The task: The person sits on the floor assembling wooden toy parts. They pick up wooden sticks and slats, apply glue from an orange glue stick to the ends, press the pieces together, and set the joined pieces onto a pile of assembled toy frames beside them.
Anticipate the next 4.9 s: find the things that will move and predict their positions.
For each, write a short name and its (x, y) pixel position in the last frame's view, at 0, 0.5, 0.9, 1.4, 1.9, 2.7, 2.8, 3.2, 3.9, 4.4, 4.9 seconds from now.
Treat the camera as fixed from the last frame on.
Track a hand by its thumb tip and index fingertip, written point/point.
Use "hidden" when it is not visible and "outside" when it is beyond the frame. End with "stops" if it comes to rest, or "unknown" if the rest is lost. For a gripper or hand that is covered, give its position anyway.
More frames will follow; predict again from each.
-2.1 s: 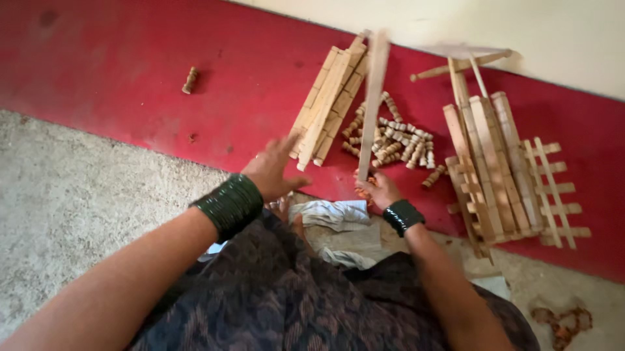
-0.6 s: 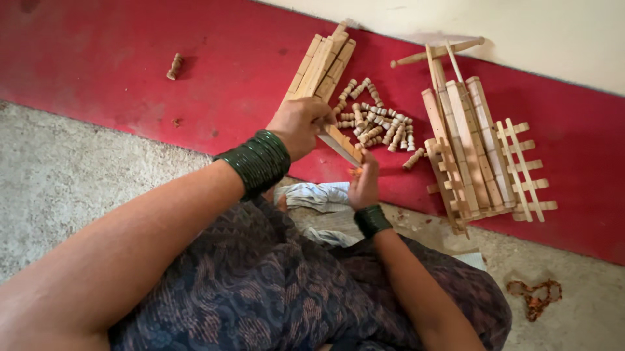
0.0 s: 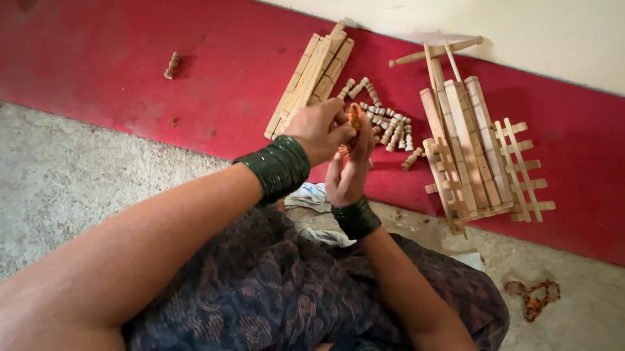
square wooden stick: (346, 132) (342, 140) (348, 147) (356, 157) (352, 149) (345, 135) (347, 137) (357, 150) (362, 150) (363, 151) (355, 163)
small orange patterned rag: (352, 127) (356, 161) (357, 151) (368, 177) (365, 167) (356, 161) (357, 163) (360, 174) (361, 174) (363, 169) (359, 188)
left hand: (348, 129)/(338, 125) (329, 123)/(327, 116) (339, 141)/(358, 144) (346, 134)/(366, 140) (368, 146)/(357, 143) (340, 127)/(344, 112) (342, 128)/(344, 120) (371, 166)/(354, 147) (376, 153)/(368, 145) (372, 153)/(368, 147) (366, 142)/(358, 138)
right hand: (341, 146)/(363, 116) (356, 164)/(361, 139) (351, 154)/(350, 129) (358, 178)/(363, 169) (350, 164)/(368, 139) (361, 167)/(367, 143) (360, 166)/(364, 145) (358, 163)/(366, 141) (357, 182)/(368, 137) (355, 173)/(367, 144) (353, 189)/(355, 174)

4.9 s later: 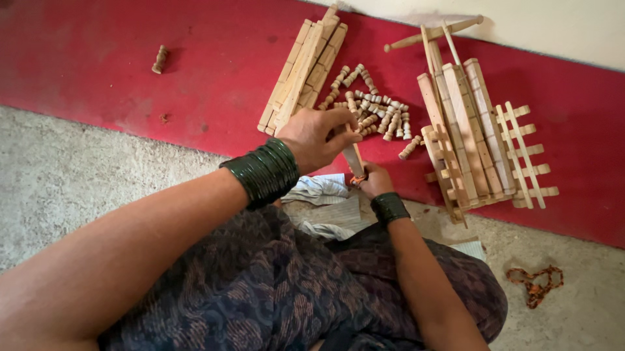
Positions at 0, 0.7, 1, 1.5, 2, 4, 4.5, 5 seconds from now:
square wooden stick: (352, 153) (380, 171) (364, 164) (346, 157) hidden (520, 76) (510, 104) (488, 139)
small orange patterned rag: (358, 178) (380, 168) (355, 172) (350, 177) (351, 163) (492, 126) (498, 152) (420, 115)
left hand: (361, 132)/(353, 128) (380, 171)/(393, 154) (374, 158)/(392, 141) (345, 139)/(358, 136) (360, 147)/(352, 140) outside unknown
right hand: (352, 179)/(353, 165) (356, 168)/(368, 143) (344, 166)/(354, 145) (343, 171)/(347, 154) (346, 163)/(357, 136) (479, 129)/(493, 122) (496, 143)/(505, 142) (422, 109)/(418, 105)

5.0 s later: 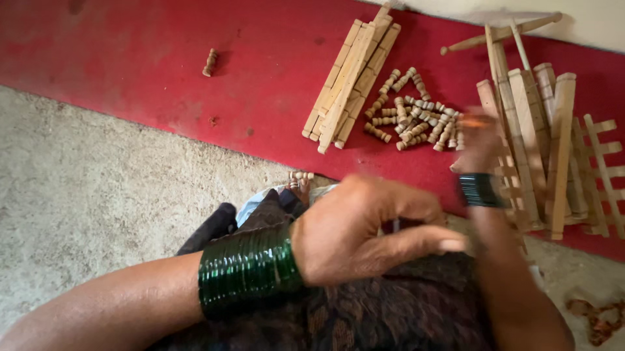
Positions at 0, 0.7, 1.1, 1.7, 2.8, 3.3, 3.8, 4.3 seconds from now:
square wooden stick: (345, 88) (335, 87) (371, 122) (379, 154) (417, 192) (403, 177) (404, 179) hidden
small orange patterned rag: (475, 122) (351, 140) (417, 160) (399, 164) hidden hidden (397, 175) (386, 182)
left hand: (445, 246)/(438, 247) (387, 241)/(397, 218) (355, 134)/(316, 57) (355, 145)/(357, 126) (401, 185)/(407, 167) (390, 175)/(382, 166) (386, 165)/(395, 169) (386, 178)/(425, 178)
right hand: (478, 116)/(473, 110) (345, 144)/(349, 124) (418, 168)/(412, 143) (396, 162)/(399, 147) (380, 174)/(382, 162) (378, 167)/(388, 157) (391, 168)/(396, 151) (378, 176)/(381, 162)

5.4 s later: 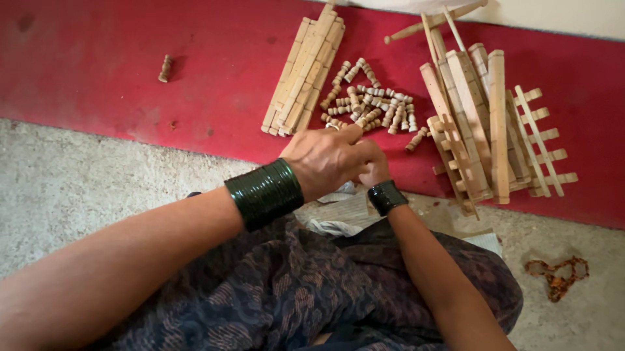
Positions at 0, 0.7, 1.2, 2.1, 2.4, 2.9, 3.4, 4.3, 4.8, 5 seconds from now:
square wooden stick: hidden hidden (357, 157) (357, 157) (359, 152) (362, 147) (348, 138) (344, 143) stops
small orange patterned rag: hidden hidden (460, 116) (518, 138) (429, 131) (372, 146) (355, 150) (356, 150) (358, 150) (364, 151)
left hand: (372, 166)/(378, 158) (353, 168)/(368, 151) (356, 178)/(332, 160) (359, 166)/(337, 157) (364, 159)/(343, 153) (372, 154)/(361, 139) (351, 118)/(349, 114) (364, 177)/(344, 150) (341, 146)/(322, 137) (334, 146)/(317, 136)
right hand: (347, 155)/(351, 143) (350, 156)/(347, 146) (452, 116)/(458, 106) (516, 131)/(522, 119) (426, 130)/(423, 123) (372, 154)/(378, 117) (341, 151)/(353, 126) (334, 174)/(367, 130) (349, 158)/(353, 133) (359, 160)/(358, 133)

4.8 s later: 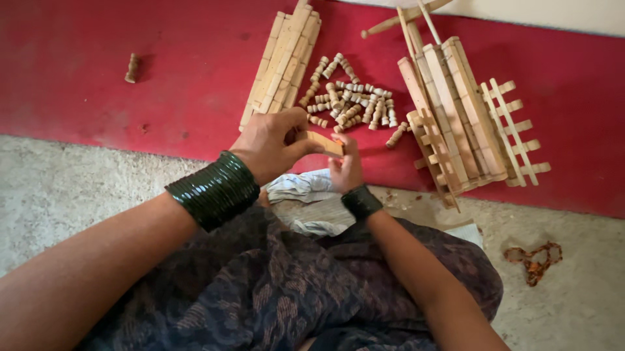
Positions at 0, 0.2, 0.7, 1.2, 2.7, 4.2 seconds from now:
square wooden stick: (323, 143) (324, 145) (332, 150) (340, 155) (311, 129) (321, 142)
small orange patterned rag: (340, 147) (346, 147) (328, 133) (350, 149) (324, 138) (327, 152)
left hand: (321, 146)/(301, 137) (314, 146)/(296, 136) (313, 149)/(325, 150) (334, 161)/(317, 154) (299, 125)/(298, 112) (315, 146)/(314, 116)
right hand: (331, 155)/(334, 130) (342, 157)/(339, 129) (311, 156)/(325, 121) (337, 157)/(345, 134) (320, 154)/(335, 119) (334, 158)/(327, 131)

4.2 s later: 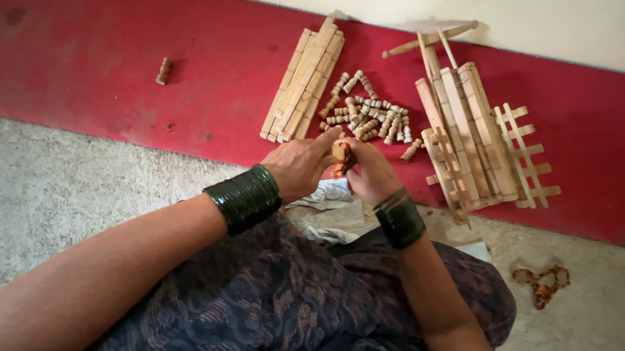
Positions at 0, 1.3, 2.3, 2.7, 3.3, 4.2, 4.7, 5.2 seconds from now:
square wooden stick: (339, 152) (346, 164) hidden hidden (343, 163) (343, 164) (336, 156) (370, 72)
small orange patterned rag: (343, 163) (348, 170) (350, 175) (347, 174) (357, 163) (356, 164) (354, 165) (403, 130)
left hand: (335, 154)/(336, 126) (330, 169)/(359, 127) (325, 173)/(356, 147) (331, 173)/(358, 142) (323, 169)/(337, 159) (317, 171)/(336, 157) (315, 152)/(329, 138) (292, 139)/(286, 93)
right hand: (349, 169)/(344, 142) (340, 178)/(345, 137) (338, 180)/(333, 149) (329, 177)/(328, 155) (347, 168)/(352, 148) (348, 168)/(353, 147) (344, 163)/(351, 150) (401, 131)/(408, 124)

